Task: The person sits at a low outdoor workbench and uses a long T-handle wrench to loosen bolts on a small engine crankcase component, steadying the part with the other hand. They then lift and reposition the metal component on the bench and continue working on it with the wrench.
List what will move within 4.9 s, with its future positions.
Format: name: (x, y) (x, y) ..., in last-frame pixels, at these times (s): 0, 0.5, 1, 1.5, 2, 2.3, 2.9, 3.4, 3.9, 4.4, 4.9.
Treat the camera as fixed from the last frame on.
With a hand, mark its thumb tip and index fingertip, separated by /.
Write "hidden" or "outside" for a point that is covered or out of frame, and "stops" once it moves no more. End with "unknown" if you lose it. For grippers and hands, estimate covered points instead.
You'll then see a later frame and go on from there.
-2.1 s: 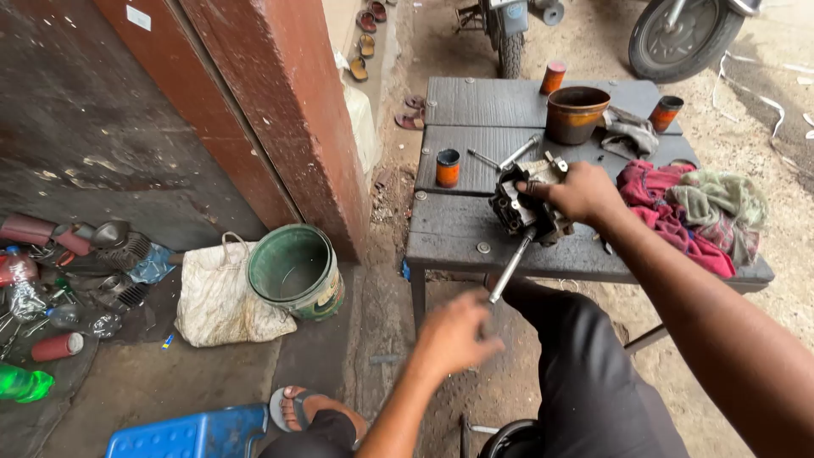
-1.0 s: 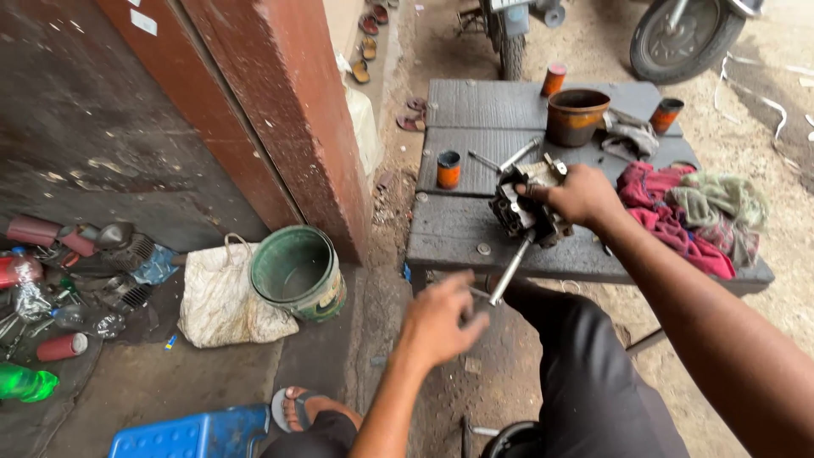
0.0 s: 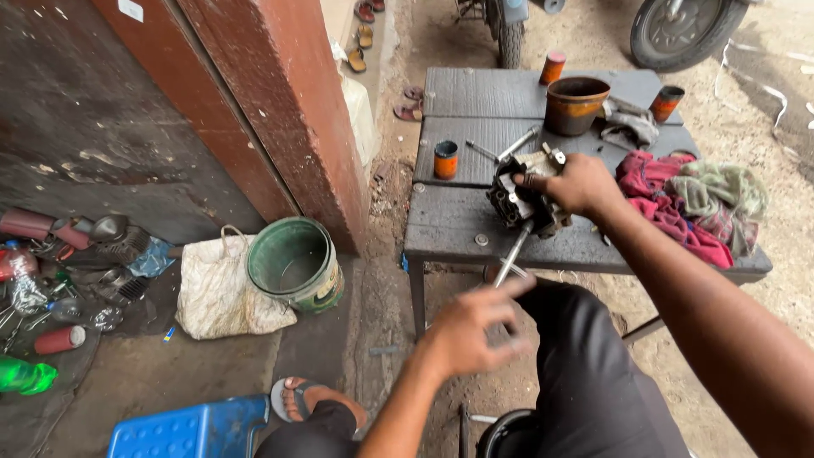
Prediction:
left hand: (525, 359)/(506, 354) (504, 319)/(481, 314) (496, 350)/(480, 337) (520, 359)/(500, 351) (506, 309)/(489, 312) (516, 336)/(492, 338) (509, 354)/(488, 345) (519, 346)/(488, 341) (491, 305)/(467, 311) (500, 334)/(479, 333) (525, 356)/(502, 349)

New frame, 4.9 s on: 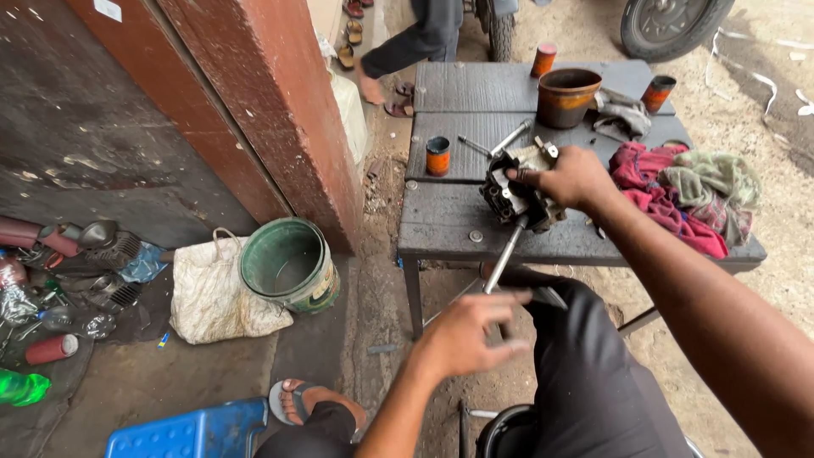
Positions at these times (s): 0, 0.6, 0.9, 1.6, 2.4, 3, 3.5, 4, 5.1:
left hand: (520, 353)/(497, 347) (484, 303)/(461, 311) (495, 309)/(477, 316) (511, 342)/(487, 346) (512, 330)/(491, 338) (498, 340)/(480, 333) (526, 361)/(501, 357) (495, 319)/(481, 323) (509, 345)/(492, 341)

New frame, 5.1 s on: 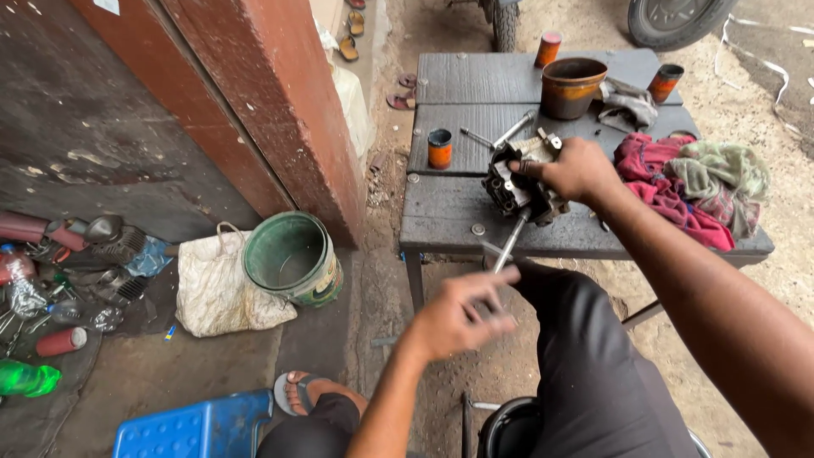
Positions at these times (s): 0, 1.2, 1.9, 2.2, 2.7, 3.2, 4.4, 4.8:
left hand: (512, 335)/(495, 330) (506, 307)/(483, 311) (519, 325)/(494, 328) (525, 353)/(502, 345) (505, 306)/(485, 311) (502, 323)/(482, 318) (508, 345)/(490, 338) (503, 337)/(487, 337)

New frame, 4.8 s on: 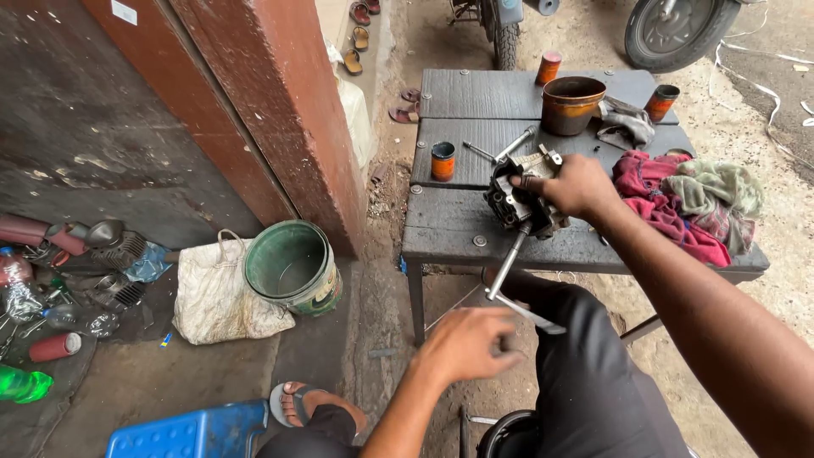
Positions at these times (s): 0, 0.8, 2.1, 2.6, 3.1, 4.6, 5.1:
left hand: (506, 349)/(490, 349) (525, 366)/(498, 359) (506, 322)/(484, 324) (506, 344)/(488, 337) (523, 364)/(511, 354) (525, 380)/(511, 357) (522, 359)/(502, 346)

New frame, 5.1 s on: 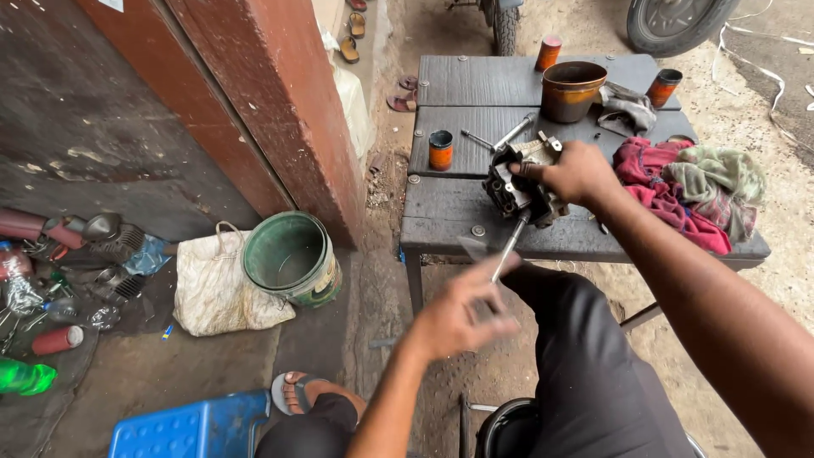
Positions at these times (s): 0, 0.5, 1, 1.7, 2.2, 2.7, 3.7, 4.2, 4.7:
left hand: (518, 346)/(498, 333) (498, 320)/(475, 312) (518, 364)/(500, 348) (512, 349)/(484, 335) (526, 355)/(506, 344) (492, 307)/(475, 302) (504, 345)/(478, 338) (497, 322)/(478, 316) (521, 372)/(504, 362)

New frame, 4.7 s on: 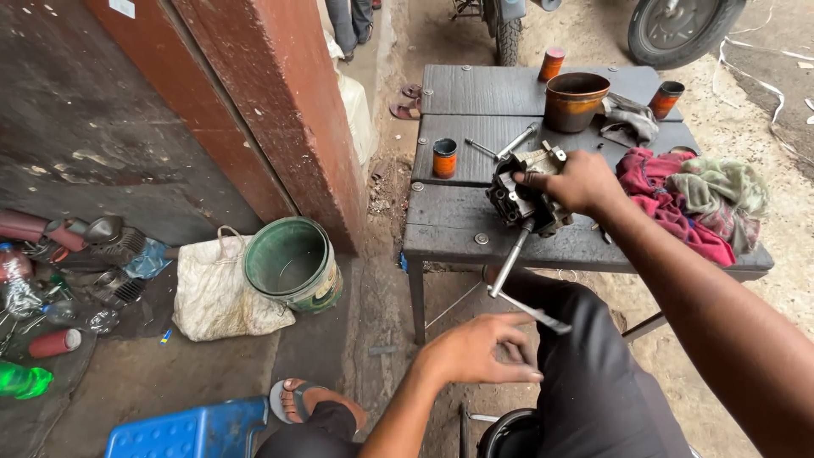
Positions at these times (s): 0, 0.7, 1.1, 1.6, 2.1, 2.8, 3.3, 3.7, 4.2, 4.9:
left hand: (526, 380)/(508, 370) (515, 359)/(497, 339) (509, 363)/(495, 345) (531, 365)/(512, 358) (504, 315)/(488, 316) (525, 339)/(507, 338) (498, 306)/(481, 306) (503, 325)/(476, 322) (528, 378)/(511, 361) (504, 365)/(491, 342)

